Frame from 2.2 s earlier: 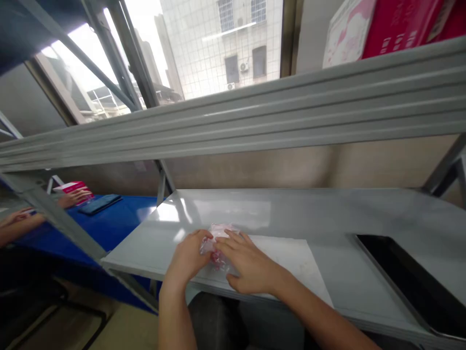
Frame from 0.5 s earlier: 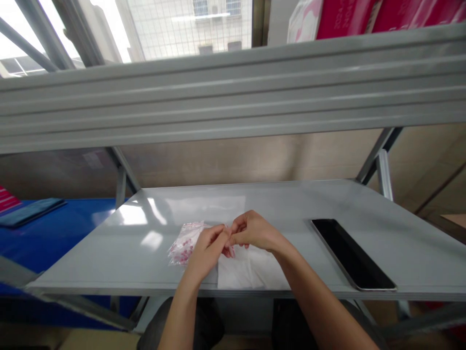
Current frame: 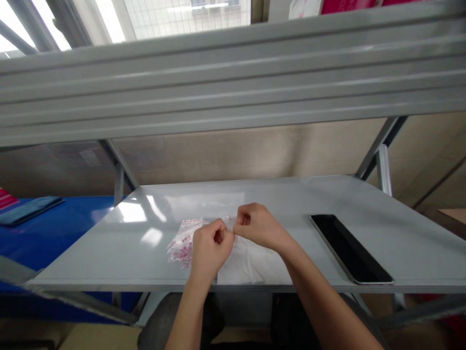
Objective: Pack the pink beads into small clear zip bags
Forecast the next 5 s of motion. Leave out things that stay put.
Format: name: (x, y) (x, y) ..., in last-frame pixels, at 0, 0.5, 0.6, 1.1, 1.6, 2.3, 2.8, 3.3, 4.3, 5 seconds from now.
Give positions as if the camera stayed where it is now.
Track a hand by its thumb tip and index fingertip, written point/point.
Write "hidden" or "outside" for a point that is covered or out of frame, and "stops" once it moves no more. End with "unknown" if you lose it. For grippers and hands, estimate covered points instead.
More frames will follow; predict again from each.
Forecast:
small clear zip bag: (229, 229) (236, 236) (238, 236) (234, 237) (229, 225) (225, 225) (233, 229) (228, 238) (248, 235) (250, 237)
pink beads: hidden hidden hidden hidden hidden hidden (222, 237) (228, 259) (252, 240) (267, 245)
left hand: (226, 234)/(222, 242) (251, 251)/(240, 211) (251, 246)/(242, 214) (246, 243)/(243, 213) (235, 226)/(231, 208) (238, 227)/(230, 207) (237, 245)/(234, 214) (239, 236)/(236, 219) (251, 246)/(255, 230) (251, 249)/(254, 233)
right hand: (239, 228)/(241, 230) (250, 229)/(255, 232) (252, 228)/(258, 232) (250, 227)/(255, 232) (228, 231)/(228, 227) (232, 208)/(222, 226) (248, 213)/(244, 222) (241, 224)/(231, 235) (262, 216)/(253, 215) (260, 214)/(252, 215)

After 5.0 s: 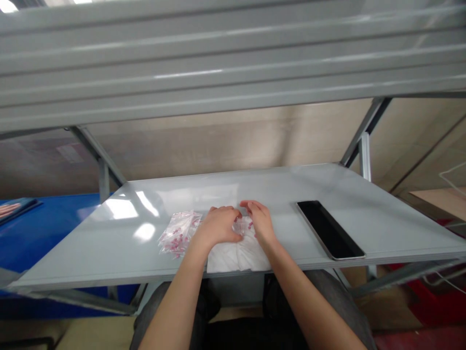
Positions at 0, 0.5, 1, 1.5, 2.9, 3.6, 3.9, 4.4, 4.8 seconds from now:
small clear zip bag: (240, 226) (234, 219) (231, 216) (235, 224) (226, 226) (249, 202) stops
small clear zip bag: hidden hidden hidden hidden hidden (189, 227) (189, 227) (224, 218) (224, 224)
left hand: (240, 236)/(243, 222) (243, 229)/(244, 208) (242, 222)/(229, 197) (229, 214)/(223, 227) (226, 218)/(225, 224) (184, 215)/(181, 214) (183, 220)/(186, 221) (222, 217)/(230, 218) (220, 219)/(225, 221)
right hand: (248, 204)/(241, 205) (258, 201)/(252, 201) (236, 214)/(240, 220) (240, 220)/(248, 226) (231, 217)/(235, 227) (262, 204)/(262, 199) (260, 202)/(262, 200) (232, 211)/(235, 217) (231, 222)/(239, 226)

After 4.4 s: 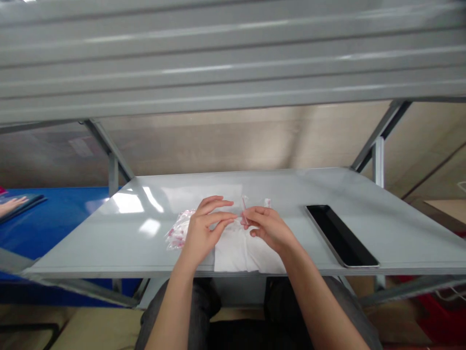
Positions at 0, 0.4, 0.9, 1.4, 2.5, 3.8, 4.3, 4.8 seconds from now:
small clear zip bag: (233, 218) (234, 224) (238, 233) (238, 225) (239, 229) (240, 225) (244, 226) (253, 223)
left hand: (231, 217)/(239, 218) (230, 218)/(234, 220) (243, 226)/(242, 242) (229, 230)/(224, 240) (250, 233)/(246, 215) (246, 237)/(244, 220) (247, 235)/(244, 219) (249, 234)/(248, 219)
right hand: (242, 211)/(244, 218) (240, 222)/(247, 226) (240, 238)/(245, 240) (252, 220)/(255, 227) (252, 219)/(254, 223) (263, 209)/(257, 212) (261, 210)/(255, 211) (261, 209)/(253, 212)

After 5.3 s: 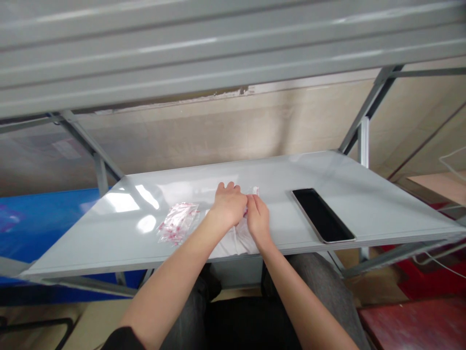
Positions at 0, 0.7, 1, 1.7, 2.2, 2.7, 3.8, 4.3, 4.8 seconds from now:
small clear zip bag: (244, 211) (245, 211) (240, 209) (239, 206) (227, 202) (225, 206) (228, 211) (235, 211) (226, 210)
left hand: (240, 215)/(241, 206) (240, 203)/(242, 206) (230, 205)/(235, 207) (227, 208)/(235, 205) (225, 208)/(229, 189) (225, 213)/(231, 190) (228, 221)/(230, 207) (228, 219)/(235, 208) (227, 219)/(226, 204)
right hand: (250, 196)/(243, 205) (252, 193)/(241, 199) (250, 201)/(242, 200) (249, 212)/(235, 207) (239, 198)/(237, 200) (233, 205)/(234, 211) (249, 194)/(243, 200) (246, 196)/(239, 203) (249, 195)/(243, 200)

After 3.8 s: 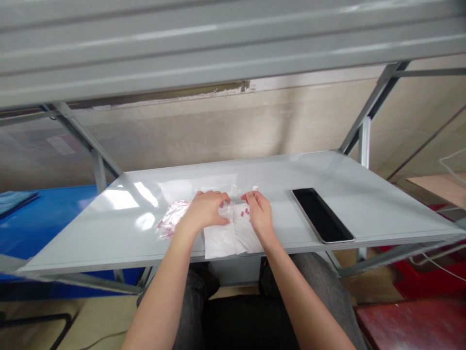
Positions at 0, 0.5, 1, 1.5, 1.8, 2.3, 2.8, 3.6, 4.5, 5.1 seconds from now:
small clear zip bag: (226, 210) (234, 210) (225, 209) (220, 209) (223, 211) (223, 210) (220, 204) (222, 205) (235, 217) (230, 225)
left hand: (227, 220)/(229, 206) (226, 218)/(233, 207) (225, 218)/(225, 203) (232, 217)/(225, 205) (232, 219)/(225, 209) (232, 218)/(226, 208) (232, 210)/(224, 200) (234, 211)/(225, 199) (228, 211)/(223, 222) (224, 225)/(220, 229)
right hand: (249, 193)/(242, 199) (245, 195)/(238, 202) (248, 194)/(242, 199) (251, 207)/(238, 207) (255, 206)/(242, 208) (266, 196)/(262, 192) (273, 226)/(274, 227) (252, 201)/(254, 204) (247, 215)/(257, 222) (242, 222)/(255, 233)

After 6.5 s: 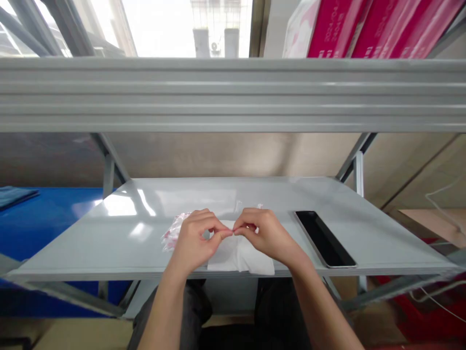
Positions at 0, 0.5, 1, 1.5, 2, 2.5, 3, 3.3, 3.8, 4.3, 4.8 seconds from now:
small clear zip bag: (233, 234) (252, 208) stops
small clear zip bag: hidden (191, 229) (191, 228) (235, 223) (234, 231) (237, 238) (234, 237) (239, 237) (237, 238) (235, 233) (233, 234)
left hand: (232, 228)/(227, 238) (185, 215)/(186, 212) (184, 219)/(186, 220) (231, 229)/(238, 228) (239, 224)/(227, 244) (240, 232)/(236, 249) (244, 244)/(237, 224) (253, 248)/(248, 222) (248, 244)/(248, 221) (245, 240)/(244, 221) (242, 241)/(242, 222)
right hand: (236, 230)/(234, 238) (265, 207)/(265, 204) (270, 207)/(268, 207) (245, 220)/(249, 228) (233, 239)/(242, 244) (239, 236)/(243, 242) (251, 234)/(254, 241) (256, 234)/(260, 240) (256, 231)/(261, 238) (254, 222)/(260, 234) (243, 227)/(248, 232)

